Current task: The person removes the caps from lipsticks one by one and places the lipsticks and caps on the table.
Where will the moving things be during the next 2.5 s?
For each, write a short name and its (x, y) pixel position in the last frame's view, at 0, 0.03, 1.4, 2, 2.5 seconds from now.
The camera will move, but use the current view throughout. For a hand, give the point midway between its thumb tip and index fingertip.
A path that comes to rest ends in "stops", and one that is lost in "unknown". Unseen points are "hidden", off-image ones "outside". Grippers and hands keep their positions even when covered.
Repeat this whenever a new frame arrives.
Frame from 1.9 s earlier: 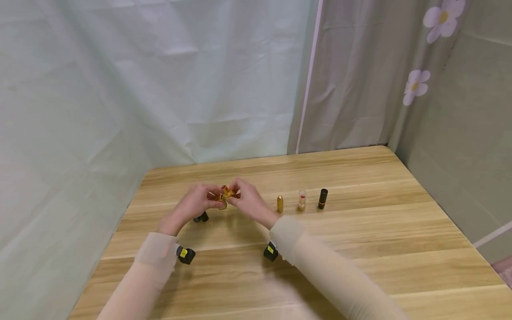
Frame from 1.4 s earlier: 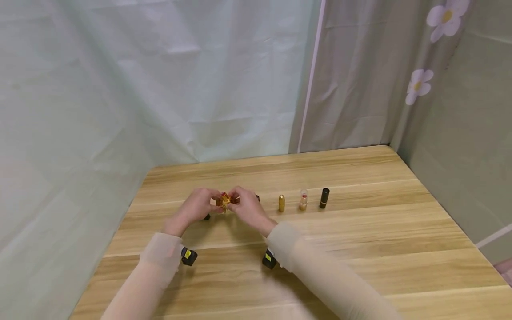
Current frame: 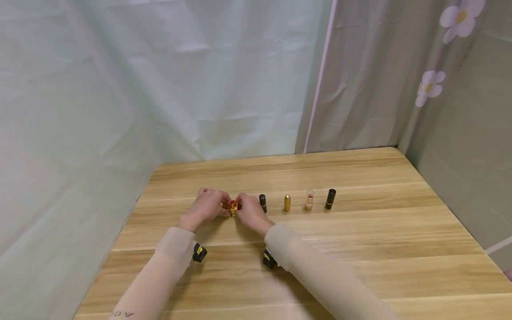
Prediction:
left hand: (221, 210) (221, 210) (221, 206) (228, 195) (238, 192)
right hand: (226, 209) (226, 209) (225, 206) (229, 192) (241, 185)

